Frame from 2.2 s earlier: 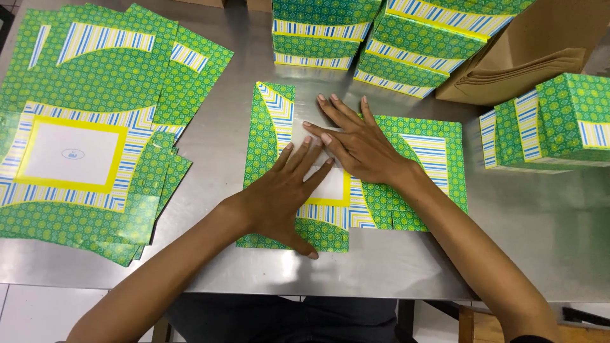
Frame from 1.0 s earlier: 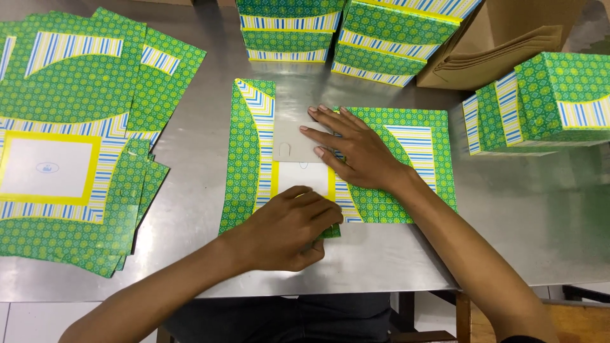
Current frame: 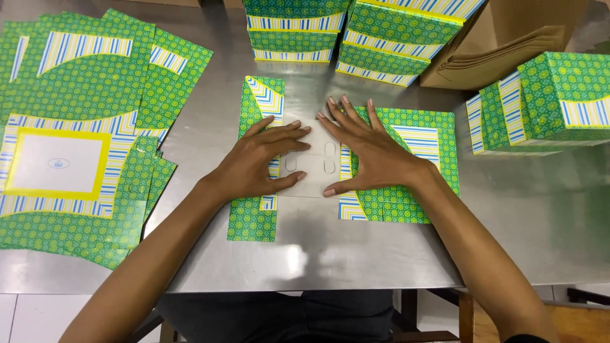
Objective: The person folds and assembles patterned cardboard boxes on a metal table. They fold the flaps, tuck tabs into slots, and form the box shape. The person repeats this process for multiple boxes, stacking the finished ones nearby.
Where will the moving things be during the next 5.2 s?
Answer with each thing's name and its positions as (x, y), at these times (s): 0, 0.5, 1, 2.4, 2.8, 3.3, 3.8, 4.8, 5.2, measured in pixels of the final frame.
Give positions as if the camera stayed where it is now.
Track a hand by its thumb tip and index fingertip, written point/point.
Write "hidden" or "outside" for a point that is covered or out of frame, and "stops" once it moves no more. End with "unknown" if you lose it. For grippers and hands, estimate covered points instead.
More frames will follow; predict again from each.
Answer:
left hand: (303, 176)/(309, 149) (301, 171)/(308, 150) (303, 169)/(307, 156) (301, 169)/(306, 157) (301, 170)/(305, 159) (300, 170)/(304, 158) (301, 164)/(307, 157) (328, 227)/(317, 223) (262, 130)/(232, 94)
right hand: (320, 201)/(315, 117) (297, 193)/(307, 112) (285, 191)/(296, 117) (283, 119)/(308, 102) (319, 128)/(328, 100) (308, 199)/(320, 112) (297, 182)/(299, 127) (347, 128)/(336, 110) (341, 137)/(332, 115)

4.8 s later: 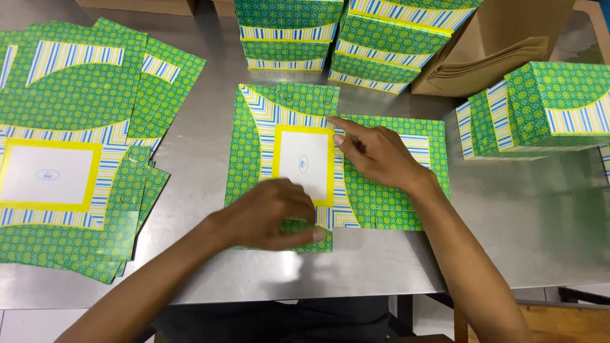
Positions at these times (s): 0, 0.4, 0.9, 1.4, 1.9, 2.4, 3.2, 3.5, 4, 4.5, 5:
green patterned cardboard box blank: (335, 170) (335, 172) (337, 171) (331, 169) (374, 148) (308, 184) (316, 187) (320, 183) (324, 179) stops
left hand: (323, 237)/(313, 232) (257, 139)/(227, 105) (261, 132)/(241, 89) (245, 118)/(236, 95) (207, 147)/(200, 154) (220, 125)/(220, 94) (236, 135)/(220, 113) (231, 120)/(215, 105) (228, 114)/(225, 114) (265, 136)/(273, 125) (267, 145)/(268, 117)
right hand: (341, 138)/(330, 120) (336, 146)/(326, 124) (354, 135)/(357, 109) (379, 145)/(382, 125) (475, 166)/(453, 178) (361, 232)/(353, 214) (295, 182)/(281, 151) (300, 174)/(289, 143) (305, 167)/(296, 137) (313, 156)/(302, 127) (300, 179)/(289, 148)

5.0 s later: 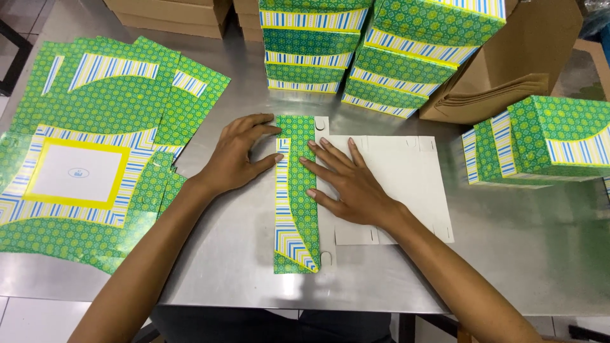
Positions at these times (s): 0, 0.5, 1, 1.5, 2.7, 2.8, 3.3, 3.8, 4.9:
green patterned cardboard box blank: (333, 192) (333, 193) (334, 191) (334, 192) (333, 193) (333, 192) (332, 192) (334, 194) (360, 197)
left hand: (279, 158)/(282, 132) (287, 214)/(294, 137) (291, 236)/(302, 142) (279, 157)/(287, 127) (290, 242)/(300, 141) (287, 219)/(294, 135) (279, 152)/(283, 118) (273, 145)/(273, 117) (214, 113)/(291, 162)
right hand: (308, 192)/(299, 162) (308, 192)/(298, 161) (307, 192)/(297, 161) (309, 191)/(298, 160) (309, 192)/(297, 161) (308, 192)/(297, 161) (307, 190)/(298, 162) (322, 176)/(324, 168) (427, 152)/(414, 140)

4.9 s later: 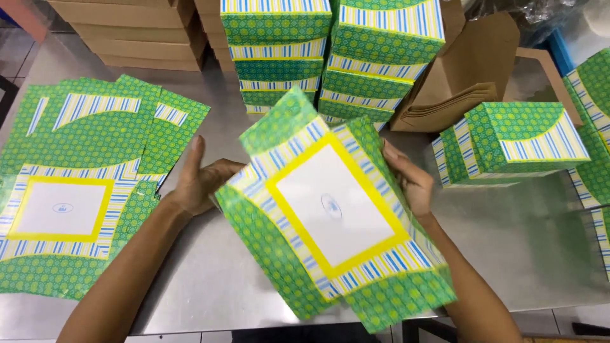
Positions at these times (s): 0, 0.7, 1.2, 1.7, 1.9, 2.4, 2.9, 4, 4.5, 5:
green patterned cardboard box blank: (338, 210) (270, 209) (273, 211) (271, 211) (268, 211) (258, 210) (253, 210) stops
left hand: (191, 142)/(269, 182) (194, 172)/(189, 160) (283, 208)/(285, 169) (297, 236)/(305, 182) (299, 239)/(306, 188) (309, 219)/(304, 169) (308, 220)/(305, 176) stops
right hand: (398, 162)/(385, 152) (362, 183)/(360, 187) (352, 154)/(356, 162) (348, 151)/(355, 168) (343, 154)/(334, 162) (327, 174)/(324, 153) (325, 198)/(323, 150) (328, 194)/(325, 152) (328, 187)/(325, 154) (321, 237)/(323, 155)

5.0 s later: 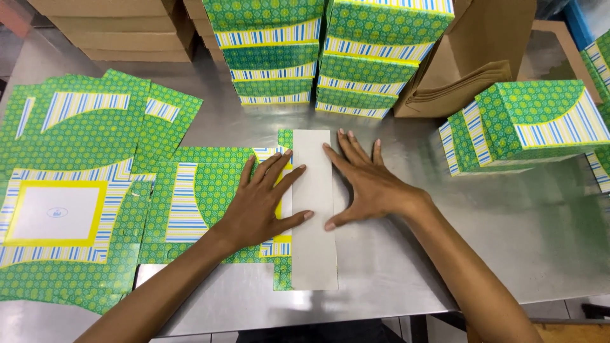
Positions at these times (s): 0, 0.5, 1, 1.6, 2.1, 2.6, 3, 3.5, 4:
green patterned cardboard box blank: (250, 205) (250, 205) (248, 205) (262, 204) (336, 191) (309, 186) (333, 200) (330, 198) (332, 194)
left hand: (309, 214)/(305, 169) (310, 215)/(292, 162) (312, 222)/(297, 159) (310, 203)/(313, 150) (294, 225)/(273, 121) (201, 178)/(195, 147) (247, 173)/(242, 158) (248, 162)/(252, 145) (242, 150)/(255, 162)
right hand: (323, 232)/(323, 145) (323, 226)/(321, 146) (327, 165)/(328, 141) (349, 155)/(336, 133) (396, 128)/(375, 100) (387, 135)/(390, 110) (397, 155)/(405, 110) (316, 188)/(308, 154) (314, 180)/(307, 155)

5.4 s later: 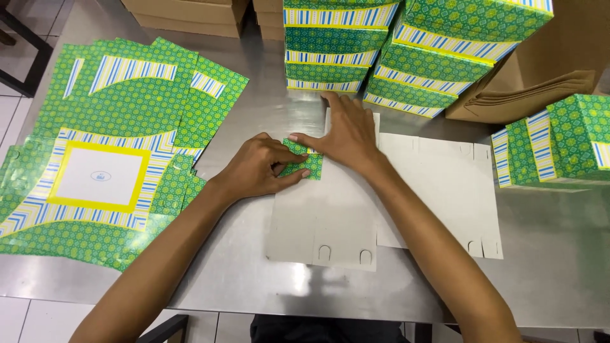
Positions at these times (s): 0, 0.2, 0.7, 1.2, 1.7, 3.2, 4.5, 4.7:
left hand: (304, 173)/(305, 164) (302, 172)/(306, 164) (302, 171)/(306, 164) (303, 172)/(306, 165) (298, 169)/(304, 164) (307, 174)/(307, 152) (289, 205)/(305, 150) (289, 201)/(303, 150)
right hand: (292, 138)/(322, 95) (312, 144)/(325, 93) (322, 145)/(323, 94) (294, 140)/(321, 97) (315, 140)/(311, 119) (268, 254)/(269, 251) (313, 211)/(309, 151) (311, 214)/(310, 151)

